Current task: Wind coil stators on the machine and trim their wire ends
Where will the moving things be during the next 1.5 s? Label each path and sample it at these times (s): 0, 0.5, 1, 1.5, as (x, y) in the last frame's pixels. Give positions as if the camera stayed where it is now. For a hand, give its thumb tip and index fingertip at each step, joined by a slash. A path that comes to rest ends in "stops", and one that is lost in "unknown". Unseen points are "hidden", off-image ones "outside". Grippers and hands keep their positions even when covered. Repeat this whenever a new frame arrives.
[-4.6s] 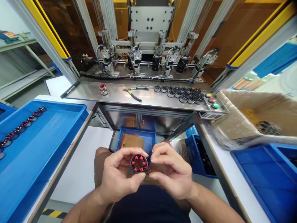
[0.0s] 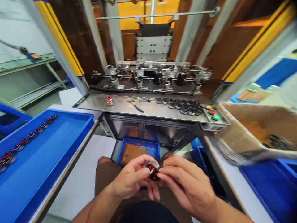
round stator with red coils: (153, 171) (145, 186) (145, 177) (147, 171)
left hand: (148, 171)/(155, 170) (140, 166)/(153, 183) (135, 167)/(150, 171) (148, 186)/(142, 168)
right hand: (163, 173)/(160, 175) (155, 176)/(149, 182) (156, 175)/(154, 180) (161, 168)/(159, 174)

